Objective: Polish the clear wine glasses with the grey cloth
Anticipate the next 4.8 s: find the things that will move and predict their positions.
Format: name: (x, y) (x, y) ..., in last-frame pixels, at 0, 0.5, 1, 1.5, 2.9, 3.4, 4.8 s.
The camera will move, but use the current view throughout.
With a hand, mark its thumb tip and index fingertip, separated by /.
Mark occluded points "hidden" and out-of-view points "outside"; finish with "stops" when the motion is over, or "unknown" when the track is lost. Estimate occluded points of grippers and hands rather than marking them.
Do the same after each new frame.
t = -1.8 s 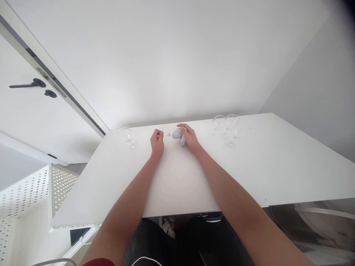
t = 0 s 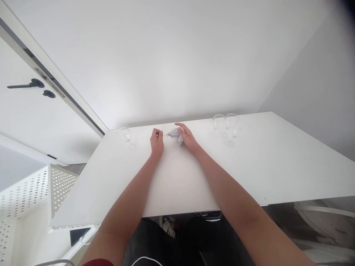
clear wine glass: (172, 134) (174, 132) (177, 130) (179, 129) (175, 126) (179, 130) (180, 130)
grey cloth: (177, 134) (180, 133) (184, 129) (189, 126) (181, 130) stops
left hand: (161, 131)/(160, 136) (162, 132)/(161, 137) (169, 133)/(166, 138) (174, 136)/(173, 139) (170, 133)/(169, 139) (175, 136)/(174, 141) (176, 137)/(173, 142)
right hand: (179, 128)/(176, 125) (183, 124)/(178, 127) (184, 128)/(186, 122) (186, 127)/(193, 119) (185, 127)/(179, 128) (185, 132)/(183, 126) (182, 129)/(185, 123)

